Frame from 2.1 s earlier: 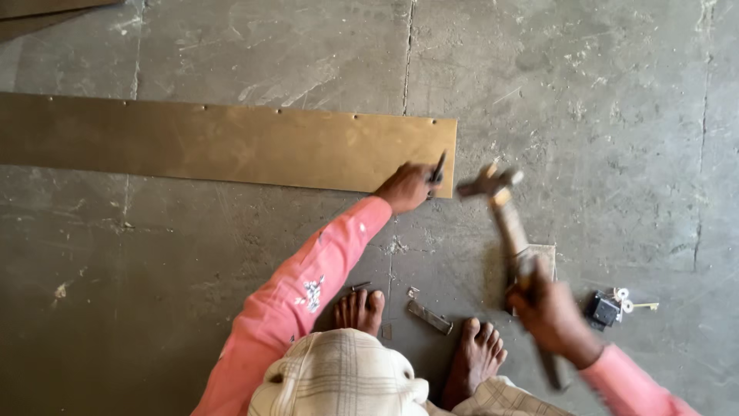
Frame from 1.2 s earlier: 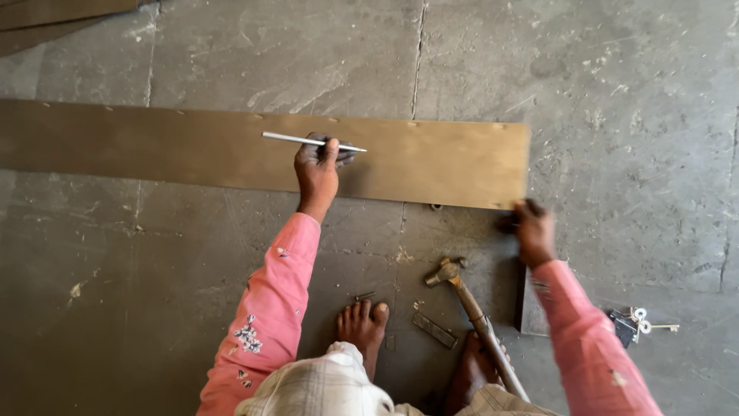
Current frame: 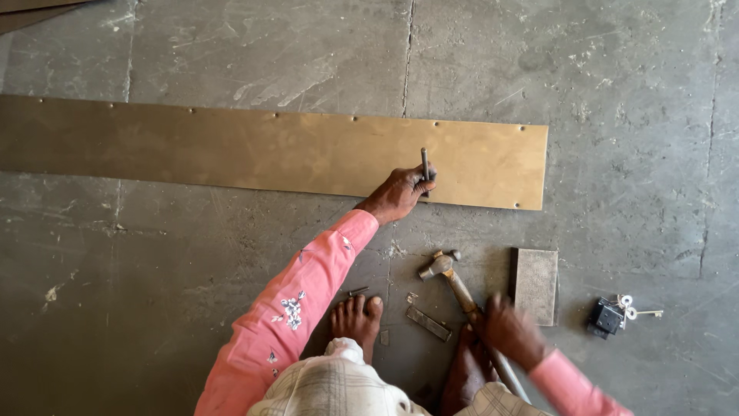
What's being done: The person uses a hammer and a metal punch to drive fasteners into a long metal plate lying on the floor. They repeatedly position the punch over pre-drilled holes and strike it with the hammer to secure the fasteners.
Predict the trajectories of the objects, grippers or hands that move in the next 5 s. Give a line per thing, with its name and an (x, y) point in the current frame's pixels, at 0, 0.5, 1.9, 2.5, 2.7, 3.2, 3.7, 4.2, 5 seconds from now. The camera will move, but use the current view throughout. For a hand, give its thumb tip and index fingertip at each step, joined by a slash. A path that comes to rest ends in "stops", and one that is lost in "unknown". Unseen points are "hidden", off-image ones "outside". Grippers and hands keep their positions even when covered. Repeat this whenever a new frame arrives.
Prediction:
long metal plate: (274, 151) (274, 151) (274, 151) (305, 156) (306, 156) (312, 158) (311, 152) stops
ball-peen hammer: (475, 318) (503, 309) (471, 318) (471, 318) (471, 318) (471, 318) (477, 318) (672, 317) (478, 318)
thin metal punch: (425, 171) (437, 176) (376, 167) (361, 196) (365, 200) (371, 204) (426, 166) (442, 190) (354, 192)
left hand: (434, 183)/(431, 181) (438, 189)/(436, 185) (382, 186)/(386, 182) (377, 189)/(377, 197) (378, 189)/(377, 196) (385, 190)/(387, 205) (434, 183)/(434, 176) (446, 199)/(449, 184) (439, 195)/(453, 191)
right hand: (485, 300)/(498, 302) (496, 321)/(502, 311) (485, 229)/(475, 233) (555, 207)/(547, 209) (555, 206)/(547, 208) (565, 207)/(555, 212) (480, 343)/(485, 329) (572, 283)/(576, 280) (479, 337)/(481, 337)

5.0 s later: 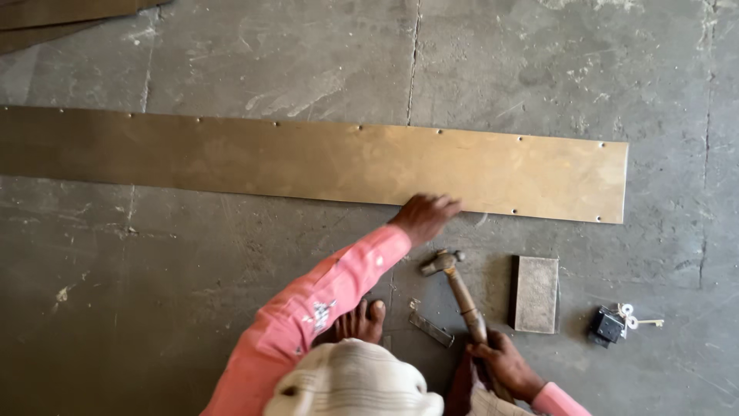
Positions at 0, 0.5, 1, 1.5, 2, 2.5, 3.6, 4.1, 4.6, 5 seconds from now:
long metal plate: (314, 161) (314, 163) (357, 162) (362, 166) (360, 164) (360, 164) (360, 164) (367, 172) (389, 164) (393, 170)
ball-peen hammer: (475, 324) (466, 322) (466, 322) (466, 322) (466, 322) (606, 243) (472, 323) (478, 323) stops
thin metal punch: (356, 199) (312, 200) (370, 202) (374, 209) (428, 182) (437, 189) (418, 191) (298, 216) (370, 207) (375, 213)
left hand: (436, 203)/(450, 199) (333, 195)/(332, 206) (385, 198)/(384, 207) (389, 198)/(390, 213) (436, 192)/(435, 190) (438, 198)/(440, 190) (435, 201)/(435, 203) (316, 199)/(319, 206) (384, 203)/(383, 212) (387, 203)/(388, 215)
right hand: (476, 344)/(478, 344) (479, 208)/(471, 208) (555, 219)/(547, 220) (558, 216)/(550, 221) (516, 272)/(519, 269) (572, 298)/(560, 288) (474, 319)/(476, 318) (496, 212)/(494, 210) (570, 222)/(563, 224) (573, 224)/(567, 232)

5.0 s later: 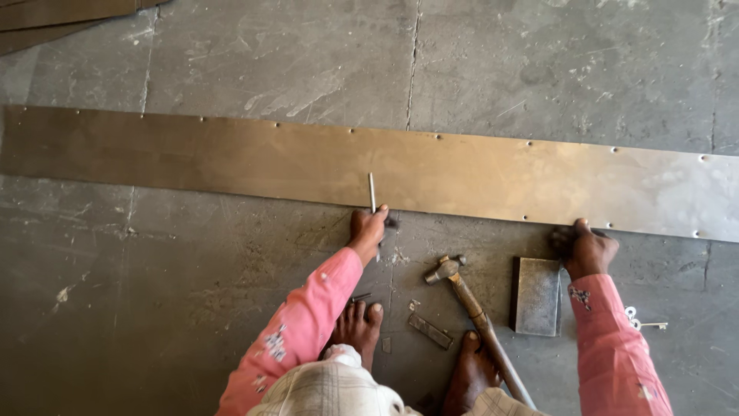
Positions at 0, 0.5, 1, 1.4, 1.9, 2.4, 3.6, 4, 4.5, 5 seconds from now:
long metal plate: (390, 169) (391, 164) (391, 164) (391, 164) (391, 164) (391, 169) (454, 176) (458, 171) stops
ball-peen hammer: (484, 327) (489, 324) (675, 320) (675, 313) (486, 319) (483, 325) (483, 325) (486, 325) (683, 332) (684, 322)
thin metal punch: (374, 211) (427, 184) (443, 197) (444, 194) (370, 204) (311, 212) (382, 190) (426, 176) (447, 203) (449, 199)
left hand: (386, 201)/(388, 213) (436, 197)/(433, 192) (441, 200)/(447, 192) (438, 205)/(449, 197) (446, 199)/(449, 199) (328, 192)/(332, 203) (401, 192)/(403, 204) (434, 188)/(434, 181) (440, 203)/(456, 194) (440, 205)/(451, 199)
right hand: (584, 220)/(577, 228) (482, 341)/(492, 331) (629, 306)/(617, 296) (583, 301)/(578, 301) (484, 334)/(487, 340) (501, 207)/(492, 208) (590, 232)/(579, 240) (482, 343)/(490, 331) (586, 317)/(595, 308) (587, 309)/(600, 306)

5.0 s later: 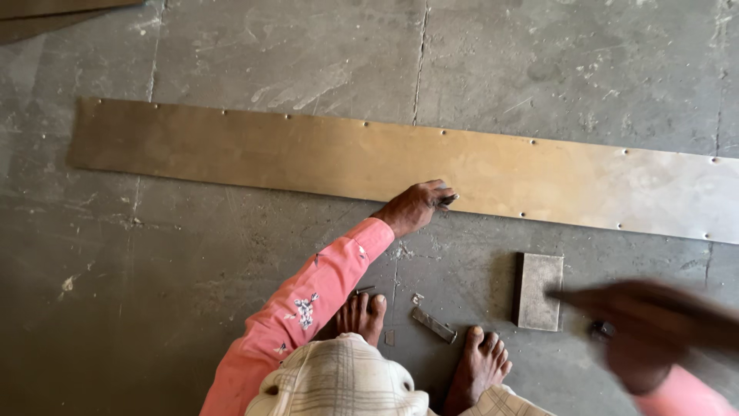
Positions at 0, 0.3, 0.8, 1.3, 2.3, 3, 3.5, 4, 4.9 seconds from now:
long metal plate: (460, 171) (460, 171) (460, 171) (502, 180) (506, 178) (506, 178) (506, 178) (506, 178) (527, 177)
ball-peen hammer: (670, 312) (517, 302) (470, 320) (470, 320) (481, 325) (545, 277) (531, 290) (474, 327) (476, 325)
thin metal punch: (447, 200) (441, 174) (345, 180) (377, 210) (427, 180) (436, 207) (431, 178) (373, 179) (382, 205)
left hand: (439, 205)/(449, 200) (443, 194)/(448, 193) (359, 184)/(362, 186) (387, 199)/(384, 203) (435, 193)/(435, 184) (439, 208)/(445, 197) (437, 202)/(435, 202) (387, 194)/(389, 198) (396, 198)/(398, 214)
right hand: (580, 303)/(591, 300) (507, 327)/(512, 318) (493, 228)/(481, 230) (566, 219)/(559, 221) (477, 351)/(485, 338) (560, 306)/(576, 306) (522, 320)/(530, 307) (471, 353)/(467, 344) (471, 347)/(468, 343)

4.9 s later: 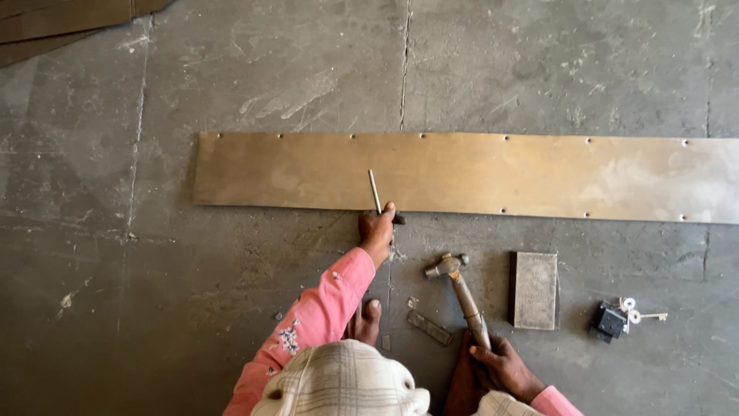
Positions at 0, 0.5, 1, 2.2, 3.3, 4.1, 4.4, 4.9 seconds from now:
long metal plate: (520, 176) (527, 180) (521, 177) (521, 177) (525, 176) (541, 169) stops
ball-peen hammer: (476, 325) (479, 325) (479, 324) (658, 304) (478, 319) (482, 317) (480, 317) (516, 301)
thin metal punch: (379, 209) (389, 211) (392, 179) (435, 199) (311, 209) (374, 211) (372, 210) (419, 178)
left hand: (392, 202)/(394, 218) (403, 204)/(403, 215) (411, 188)/(414, 194) (432, 207)/(437, 196) (324, 194)/(328, 205) (386, 199)/(391, 209) (386, 197)/(390, 212) (427, 191)/(428, 186)
right hand: (472, 347)/(469, 345) (476, 346)/(472, 340) (476, 348)/(472, 341) (570, 294)/(566, 294) (474, 347)/(469, 338) (476, 344)/(471, 335) (477, 342)/(473, 335) (514, 328)/(518, 319)

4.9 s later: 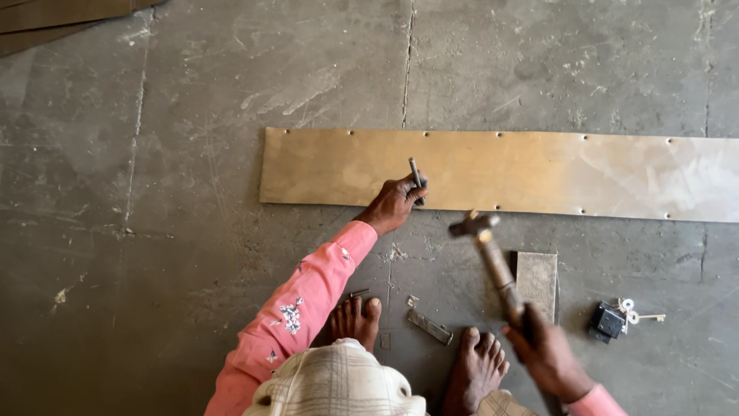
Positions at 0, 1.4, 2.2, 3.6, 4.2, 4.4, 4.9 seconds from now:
long metal plate: (543, 172) (543, 172) (560, 183) (559, 184) (559, 184) (559, 184) (569, 177)
ball-peen hammer: (514, 306) (479, 329) (478, 324) (543, 281) (516, 301) (484, 323) (476, 322)
thin metal punch: (417, 180) (407, 188) (381, 218) (433, 212) (438, 180) (409, 194) (321, 187)
left hand: (425, 194)/(426, 188) (412, 196)/(413, 202) (391, 206)/(394, 216) (435, 214)/(437, 201) (430, 202)/(430, 202) (416, 197)/(415, 198) (342, 194)/(337, 202)
right hand: (512, 333)/(515, 324) (474, 356)/(469, 340) (477, 348)/(469, 339) (571, 309)/(576, 310) (513, 336)/(515, 323) (481, 352)/(476, 335) (475, 351)/(468, 337)

